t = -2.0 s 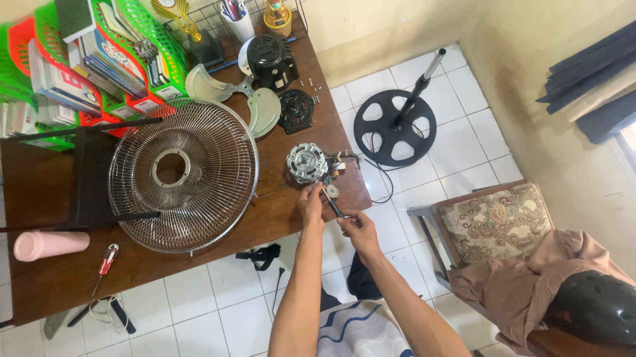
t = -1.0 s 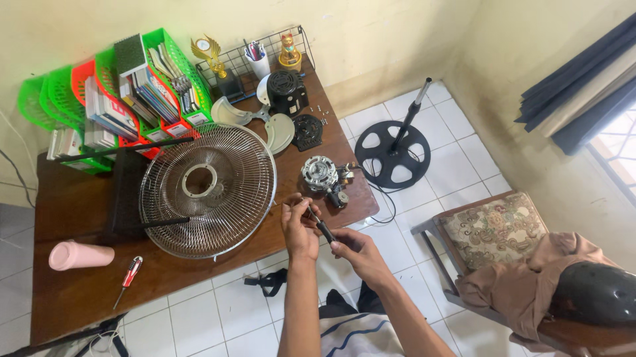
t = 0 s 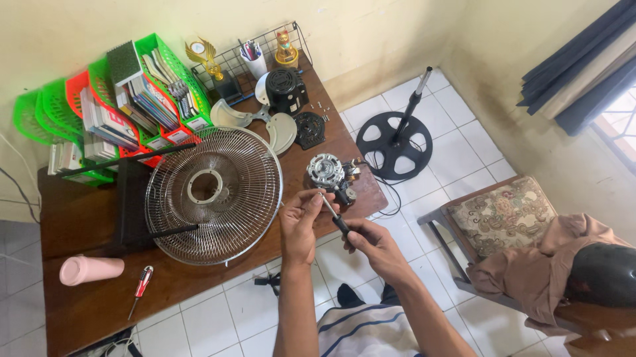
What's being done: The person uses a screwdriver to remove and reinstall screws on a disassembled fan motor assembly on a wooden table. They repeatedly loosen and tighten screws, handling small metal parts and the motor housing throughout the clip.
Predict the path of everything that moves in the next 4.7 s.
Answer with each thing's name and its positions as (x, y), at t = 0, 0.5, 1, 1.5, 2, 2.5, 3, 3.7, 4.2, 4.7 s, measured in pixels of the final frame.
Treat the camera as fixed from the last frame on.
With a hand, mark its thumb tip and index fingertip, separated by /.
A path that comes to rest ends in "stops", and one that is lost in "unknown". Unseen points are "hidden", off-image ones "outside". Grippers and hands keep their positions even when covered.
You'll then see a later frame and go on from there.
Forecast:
black-handled screwdriver: (338, 220) (356, 206) (382, 180) (374, 178) (378, 175) (383, 178) (389, 178) (384, 179) (389, 181) (386, 186)
small metal screw: (321, 194) (324, 181) (336, 187) (349, 191) (355, 191) (358, 193) (360, 195) (361, 197) (354, 196) (354, 202)
left hand: (319, 199)/(324, 193) (310, 184)/(310, 180) (339, 193)/(331, 185) (349, 197)/(344, 173) (356, 195)/(352, 183) (358, 194)/(353, 188) (360, 198)/(357, 190) (363, 200)/(356, 193) (356, 202)/(348, 196) (357, 204)/(350, 201)
right hand: (349, 235)/(340, 227) (365, 223)/(354, 221) (369, 193)/(363, 195) (356, 193)/(354, 194) (361, 191)/(353, 196) (365, 192)/(356, 196) (367, 196)/(361, 196) (369, 194)/(364, 202) (366, 197)/(357, 194) (361, 204)/(358, 200)

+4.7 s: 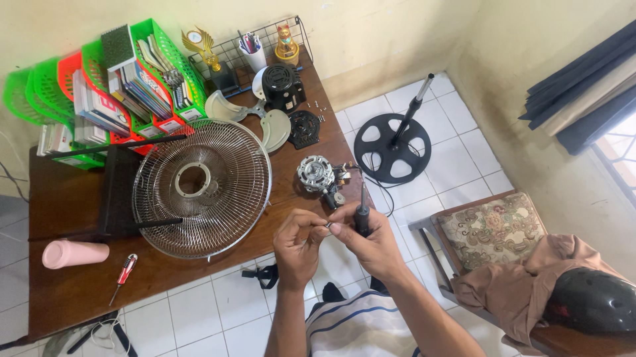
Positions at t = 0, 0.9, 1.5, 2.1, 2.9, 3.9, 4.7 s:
black-handled screwdriver: (362, 211) (349, 218) (321, 230) (339, 233) (368, 210) (305, 161) (299, 160)
small metal screw: (328, 225) (329, 233) (327, 244) (345, 241) (418, 201) (334, 122) (315, 117)
left hand: (329, 230)/(324, 224) (330, 237)/(326, 228) (325, 249)/(328, 242) (343, 247)/(345, 241) (374, 221)/(370, 212) (309, 168)/(304, 164) (304, 165)/(300, 161)
right hand: (335, 228)/(333, 223) (337, 228)/(331, 234) (324, 252)/(331, 234) (351, 257)/(351, 244) (421, 207)/(422, 201) (338, 124)/(337, 119) (318, 119)/(317, 119)

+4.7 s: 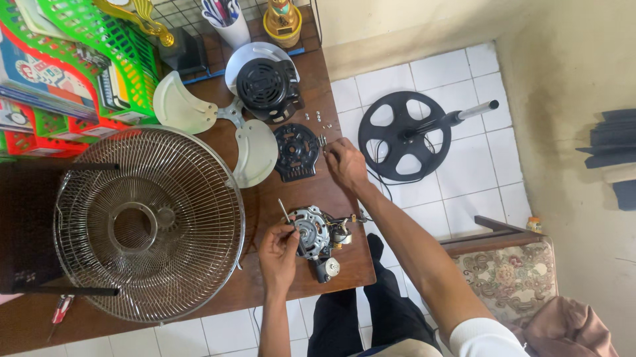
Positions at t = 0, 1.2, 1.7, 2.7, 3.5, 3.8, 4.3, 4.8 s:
black-handled screwdriver: (291, 225) (291, 247) (295, 242) (297, 230) (282, 229) (276, 232) (277, 232) (282, 238)
small metal screw: (324, 148) (354, 173) (342, 148) (332, 142) (333, 143) (327, 143) (332, 144) (329, 149)
left hand: (297, 235)/(292, 228) (298, 257)/(291, 251) (303, 254)/(298, 247) (304, 242)/(300, 235) (291, 241)/(285, 236) (284, 243)/(277, 236) (285, 244)/(278, 237) (291, 249)/(284, 243)
right hand: (327, 153)/(326, 150) (356, 176)/(356, 167) (343, 147)/(344, 143) (338, 141)/(334, 137) (339, 146)/(335, 139) (333, 144)/(331, 139) (336, 148)/(334, 142) (351, 182)/(348, 178)

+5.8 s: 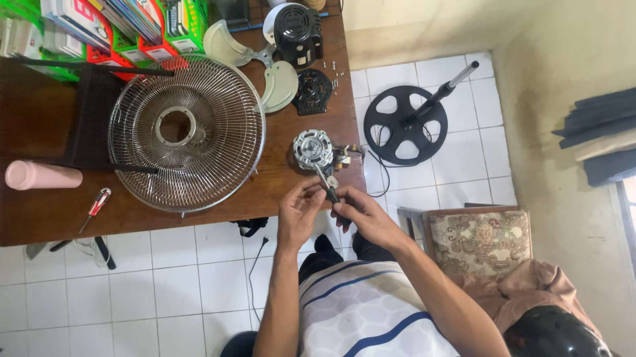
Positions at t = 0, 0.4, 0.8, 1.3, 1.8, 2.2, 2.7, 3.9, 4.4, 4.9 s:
black-handled screwdriver: (330, 193) (327, 213) (333, 203) (320, 188) (320, 187) (318, 187) (318, 186) (318, 194) (318, 192) (317, 188)
left hand: (323, 193)/(324, 179) (298, 194)/(296, 181) (308, 180)/(306, 170) (305, 170)/(313, 155) (301, 175)/(316, 157) (300, 177)/(315, 158) (301, 177)/(314, 158) (309, 163)/(305, 142) stops
right hand: (337, 206)/(330, 202) (334, 223)/(323, 221) (331, 208)/(332, 218) (322, 192)/(322, 201) (321, 188)/(317, 199) (321, 189)/(317, 199) (321, 189)/(315, 198) (325, 188)/(311, 196) (323, 187)/(318, 203) (320, 188)/(314, 205)

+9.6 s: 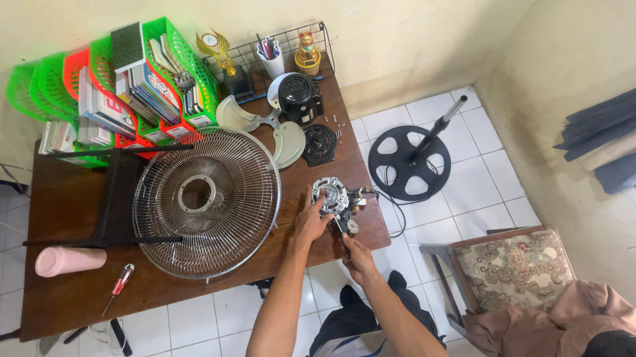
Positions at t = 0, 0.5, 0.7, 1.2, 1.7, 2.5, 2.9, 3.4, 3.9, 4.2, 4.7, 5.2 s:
left hand: (333, 217)/(323, 190) (333, 216)/(323, 189) (333, 217)/(323, 190) (333, 217)/(323, 190) (332, 216)/(322, 189) (332, 215)/(322, 190) (331, 215)/(322, 189) (331, 214)/(324, 195) (331, 213)/(323, 194) (329, 213)/(324, 194) (329, 213)/(324, 195) (329, 218)/(327, 214)

